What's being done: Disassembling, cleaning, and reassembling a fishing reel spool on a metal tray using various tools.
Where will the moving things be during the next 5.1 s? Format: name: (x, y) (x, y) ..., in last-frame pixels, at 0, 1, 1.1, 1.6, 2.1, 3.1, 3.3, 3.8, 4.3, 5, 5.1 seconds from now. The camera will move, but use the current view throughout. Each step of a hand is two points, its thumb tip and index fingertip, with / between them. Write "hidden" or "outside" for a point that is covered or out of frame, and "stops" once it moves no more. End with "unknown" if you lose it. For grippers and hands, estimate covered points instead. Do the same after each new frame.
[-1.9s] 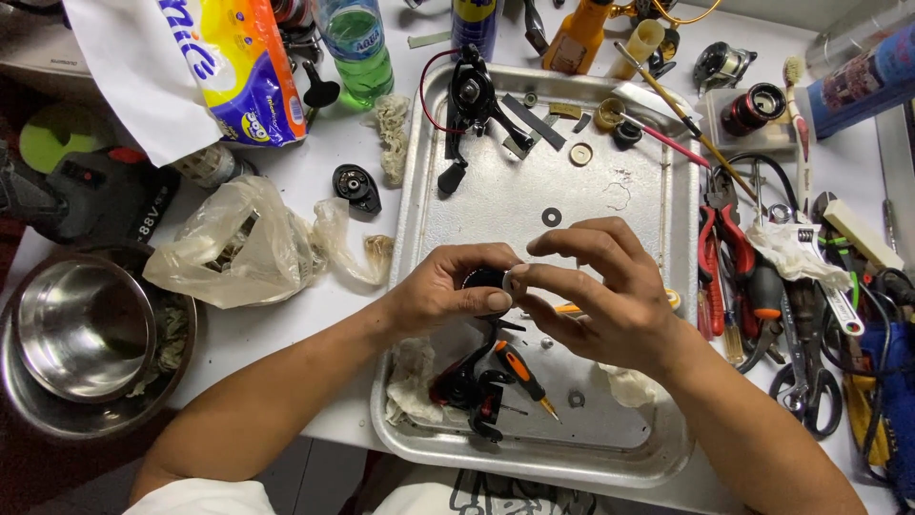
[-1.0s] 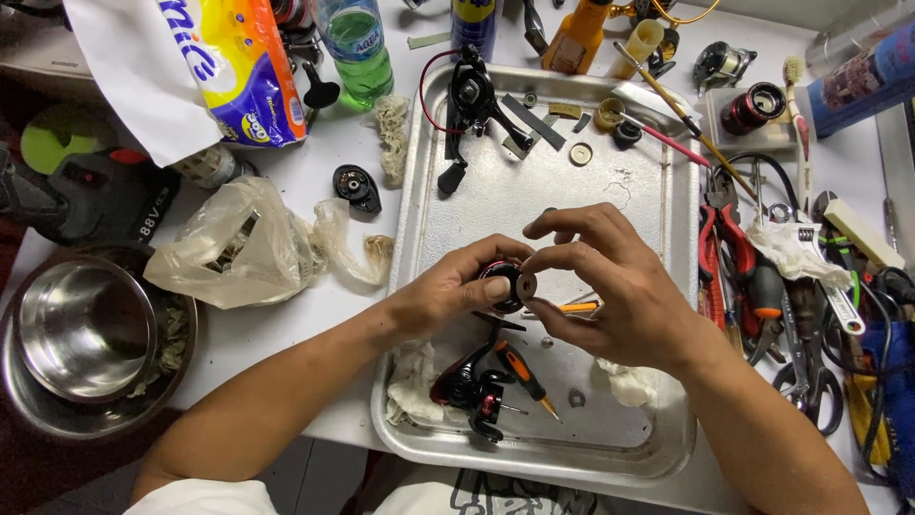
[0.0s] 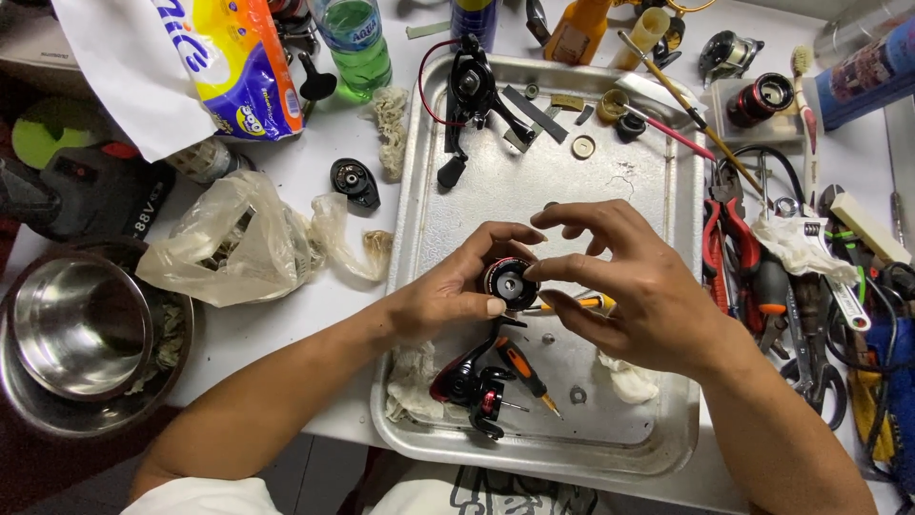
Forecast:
black and red reel spool: (510, 283) (513, 263) (514, 263) (515, 264) (515, 268) (518, 274) (521, 275) (517, 271) (516, 267) (516, 261) (511, 252)
thin metal drag washer: (510, 286) (512, 265) (514, 266) (515, 265) hidden hidden hidden hidden hidden hidden hidden
black drag washer: (552, 210) (552, 210) (552, 210) (552, 217) (524, 264) (520, 275) (522, 278) (519, 275) (518, 270) (518, 264) (513, 253)
silver keyed metal washer: (583, 146) (583, 146) (583, 146) (583, 146) (583, 146) (583, 146) (583, 146) (583, 146) (600, 183) (598, 286) (577, 289)
left hand: (497, 307)/(536, 237) (520, 299)/(519, 238) (523, 299)/(520, 237) (525, 297)/(521, 238) (525, 299)/(523, 239) (527, 310)/(529, 250) (525, 310)/(531, 251) (526, 307)/(527, 245) (526, 301)/(522, 240) (527, 293)/(517, 235) (526, 285)/(513, 229)
right hand: (548, 296)/(530, 275) (573, 226)/(569, 203) (563, 225)/(561, 198) (562, 220)/(561, 203) (537, 259)/(529, 247) (558, 291)/(530, 274) (589, 262)/(566, 239) (588, 164)/(598, 134) (612, 189)/(599, 166) (621, 278)/(575, 269) (592, 282)/(559, 274)

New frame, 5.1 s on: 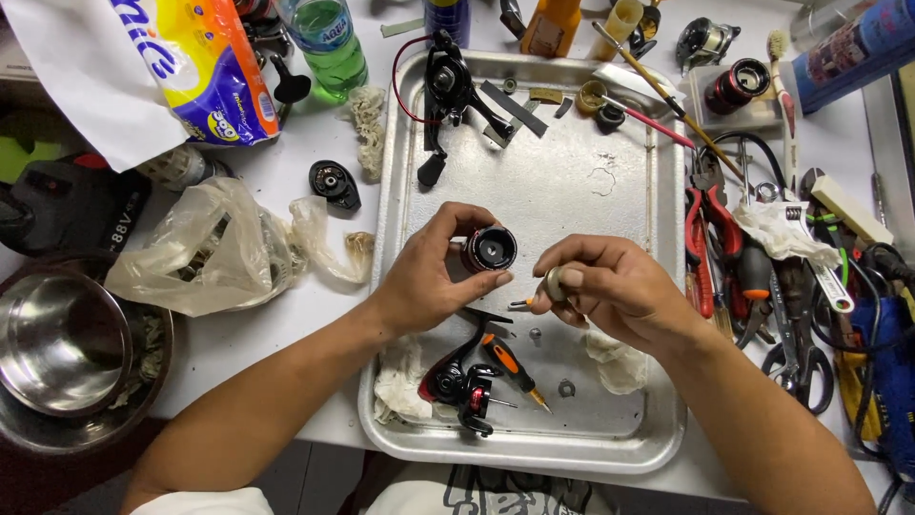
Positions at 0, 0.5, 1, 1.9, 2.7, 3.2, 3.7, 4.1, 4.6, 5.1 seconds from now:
black and red reel spool: (490, 249) (486, 234) (487, 239) (506, 275) (487, 253) (481, 252) (474, 254) (484, 256) (521, 269) (513, 274)
silver keyed metal washer: (556, 283) (613, 273) (609, 281) (504, 277) (487, 255) (481, 255) (473, 255) (484, 259) (524, 271) (516, 278)
wire retaining clip: (600, 180) (600, 180) (600, 180) (600, 180) (600, 180) (600, 185) (599, 189) (551, 239) (564, 276) (536, 277)
left hand: (507, 281)/(492, 225) (498, 262)/(484, 211) (499, 267)/(488, 219) (512, 307)/(515, 248) (498, 287)/(499, 227) (483, 285)/(500, 229) (495, 289)/(499, 234) (528, 287)/(518, 236) (536, 301)/(548, 243) (523, 303)/(537, 244)
right hand: (571, 276)/(539, 269) (621, 247)/(602, 259) (619, 284)/(605, 241) (524, 307)/(510, 274) (622, 177)/(620, 160) (616, 177)/(618, 168) (607, 186)/(614, 172) (555, 239)/(561, 235) (567, 277)/(581, 273) (541, 291)/(555, 289)

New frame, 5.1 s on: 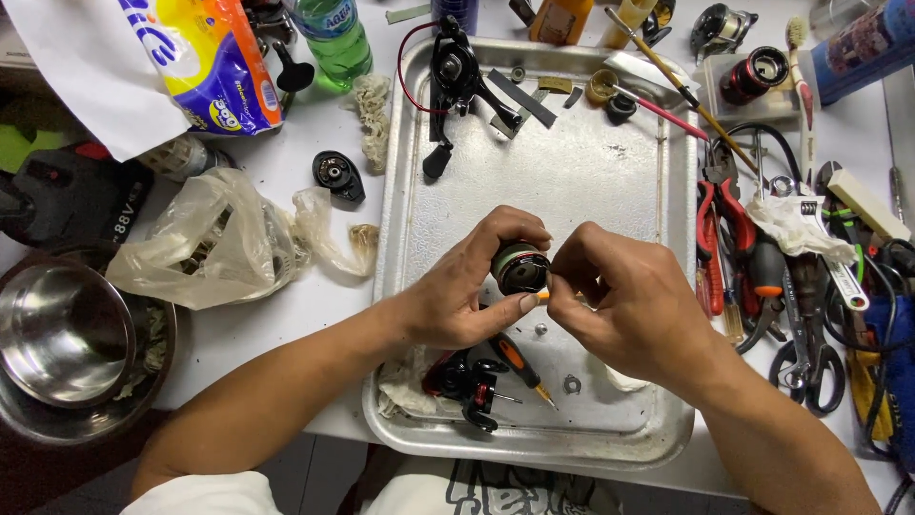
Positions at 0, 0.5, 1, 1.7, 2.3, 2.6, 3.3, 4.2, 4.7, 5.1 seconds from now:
black and red reel spool: (520, 269) (519, 268) (518, 266) (520, 263) (519, 259) (516, 257) (508, 252) (509, 258) (503, 260) (501, 261)
wire retaining clip: (543, 272) (540, 271) (539, 270) (538, 268) (539, 266) (536, 263) (523, 258) hidden hidden hidden
left hand: (530, 299)/(545, 238) (527, 295)/(540, 233) (519, 282)/(539, 231) (524, 292)/(536, 229) (527, 290)/(533, 222) (523, 287)/(530, 219) (519, 271)/(527, 219) (517, 274)/(530, 224) stops
right hand: (548, 287)/(563, 284) (546, 280)/(557, 279) (547, 276)/(554, 273) (547, 273)/(560, 273) (548, 267)/(564, 269) (543, 269)/(556, 269) (535, 267)/(542, 256) (530, 268)/(539, 259) (520, 256)/(525, 256) (515, 263)/(513, 257)

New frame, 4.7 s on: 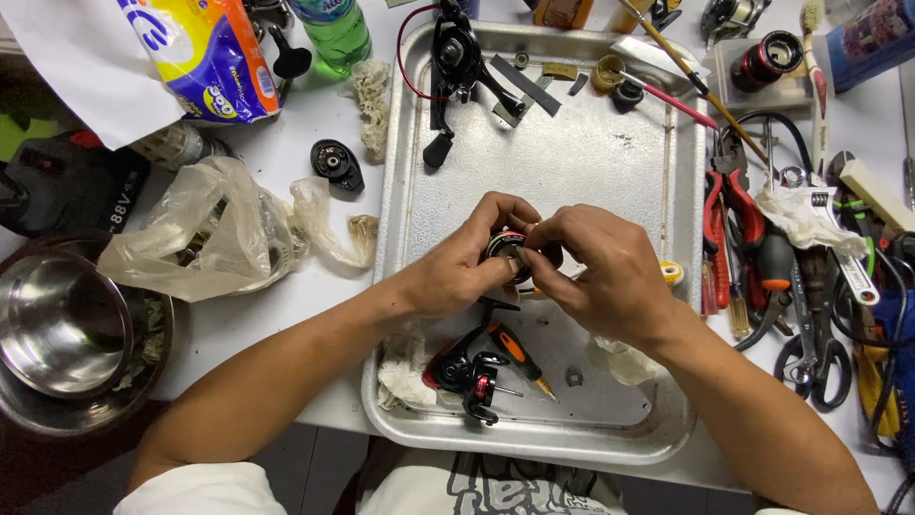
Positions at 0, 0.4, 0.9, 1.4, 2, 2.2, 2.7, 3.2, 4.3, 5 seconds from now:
left hand: (516, 268)/(538, 221) (512, 265)/(537, 219) (511, 272)/(532, 220) (506, 266)/(530, 219) (501, 276)/(530, 220) (501, 276)/(528, 217) (501, 272)/(527, 217) (502, 272)/(526, 206) (530, 287)/(532, 211) (529, 279)/(530, 204)
right hand: (523, 247)/(529, 247) (518, 255)/(517, 249) (519, 249)/(515, 250) (519, 246)/(519, 244) (522, 252)/(516, 254) (527, 255)/(508, 259) (531, 264)/(509, 262) (545, 257)/(522, 229) (562, 262)/(557, 251) (574, 264)/(551, 259)

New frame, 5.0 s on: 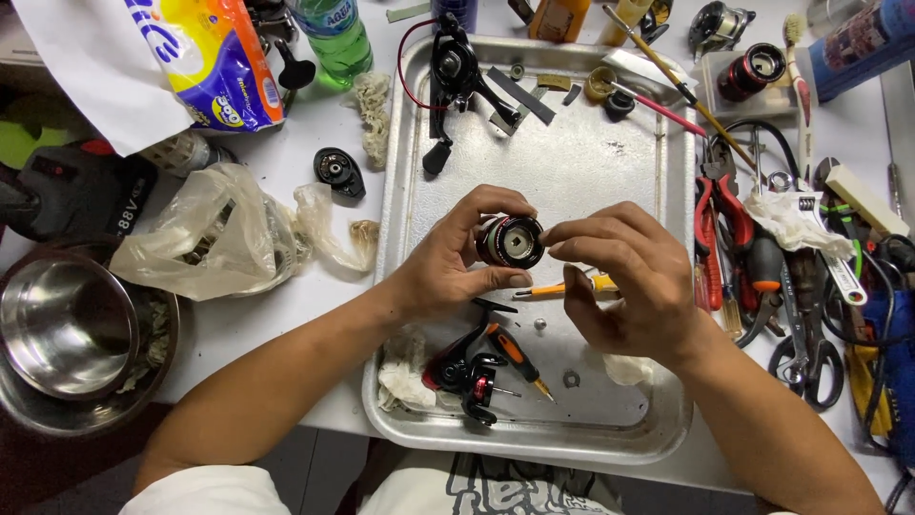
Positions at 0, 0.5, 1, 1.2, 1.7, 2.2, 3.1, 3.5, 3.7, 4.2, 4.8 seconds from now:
black and red reel spool: (512, 242) (515, 245) (514, 238) (515, 241) (581, 204) (575, 211) stops
silver keyed metal washer: (516, 243) (521, 248) (522, 239) (524, 244) (586, 206) (578, 208) stops
crumpled white tissue: (628, 368) (628, 368) (628, 368) (628, 368) (628, 368) (619, 347) (497, 241) (495, 238) (528, 230) stops
black spinning reel with red bail: (455, 69) (455, 69) (455, 69) (455, 69) (455, 69) (455, 69) (455, 69) (452, 66) (458, 60) (475, 157) (482, 197)
left hand: (525, 278)/(525, 207) (530, 283)/(532, 213) (535, 273)/(530, 206) (537, 274)/(530, 210) (524, 247)/(513, 191) (516, 236)/(516, 207) (505, 229)/(511, 218) (519, 241)/(516, 205) (482, 205)/(478, 175) (432, 191)/(447, 136) (480, 231)/(481, 185)
right hand: (567, 262)/(545, 257) (554, 259)/(520, 247) (532, 262)/(550, 219) (522, 266)/(545, 220) (561, 223)/(589, 177) (608, 360)/(616, 315) (521, 144)/(550, 106) (502, 116)/(525, 119) (507, 116)/(524, 120) (544, 216)/(528, 208) (620, 165)/(612, 143)

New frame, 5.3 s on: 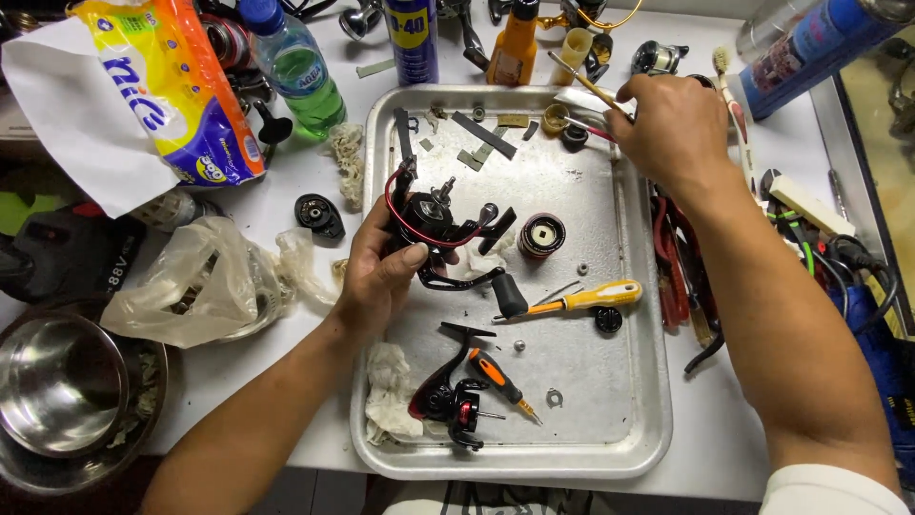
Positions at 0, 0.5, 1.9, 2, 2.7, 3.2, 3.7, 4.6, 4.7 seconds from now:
black spinning reel with red bail: (427, 219) (427, 223) (438, 263) (440, 263) (448, 278) (455, 289) (454, 278) (454, 281) (456, 285)
pink-handled small brush: (598, 133) (605, 139) (508, 260) (516, 259) (548, 260) (564, 272) stops
left hand: (424, 253)/(422, 185) (421, 253)/(426, 191) (474, 290)/(437, 231) (473, 293)/(438, 231) (454, 316)/(459, 247) (458, 323)/(473, 258) (455, 315)/(457, 241) (453, 317)/(472, 256) (453, 320)/(476, 261)
right hand: (608, 111)/(630, 100) (616, 152)/(633, 146) (602, 296)/(581, 265) (606, 288)/(583, 264) (628, 263)/(598, 260) (633, 278)/(595, 271) (623, 288)/(591, 280) (625, 269)/(624, 280) (617, 264)/(615, 279)

